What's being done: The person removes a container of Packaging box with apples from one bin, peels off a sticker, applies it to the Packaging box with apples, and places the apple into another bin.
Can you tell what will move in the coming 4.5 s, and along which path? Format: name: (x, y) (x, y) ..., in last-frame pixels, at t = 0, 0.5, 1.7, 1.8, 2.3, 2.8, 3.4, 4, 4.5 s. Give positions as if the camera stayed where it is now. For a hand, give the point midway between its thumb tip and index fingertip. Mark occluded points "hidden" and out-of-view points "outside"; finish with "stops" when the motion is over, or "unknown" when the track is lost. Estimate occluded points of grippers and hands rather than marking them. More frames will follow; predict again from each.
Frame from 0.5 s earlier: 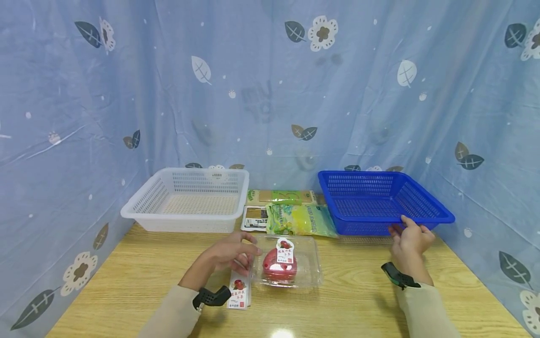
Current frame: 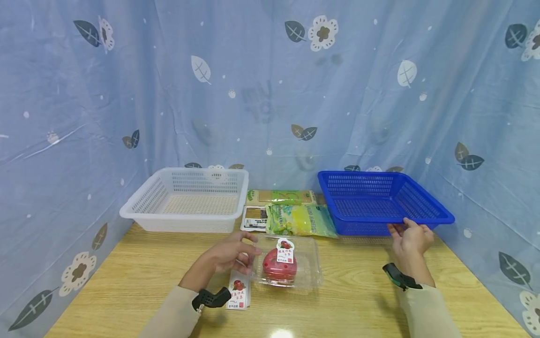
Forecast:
clear plastic box with red apple and sticker: (286, 263) (291, 253) (348, 182) (354, 184) (367, 189) (362, 203) (365, 206) stops
left hand: (260, 247) (263, 238) (320, 176) (327, 177) (344, 179) (344, 190) (345, 197) (347, 205) (315, 213)

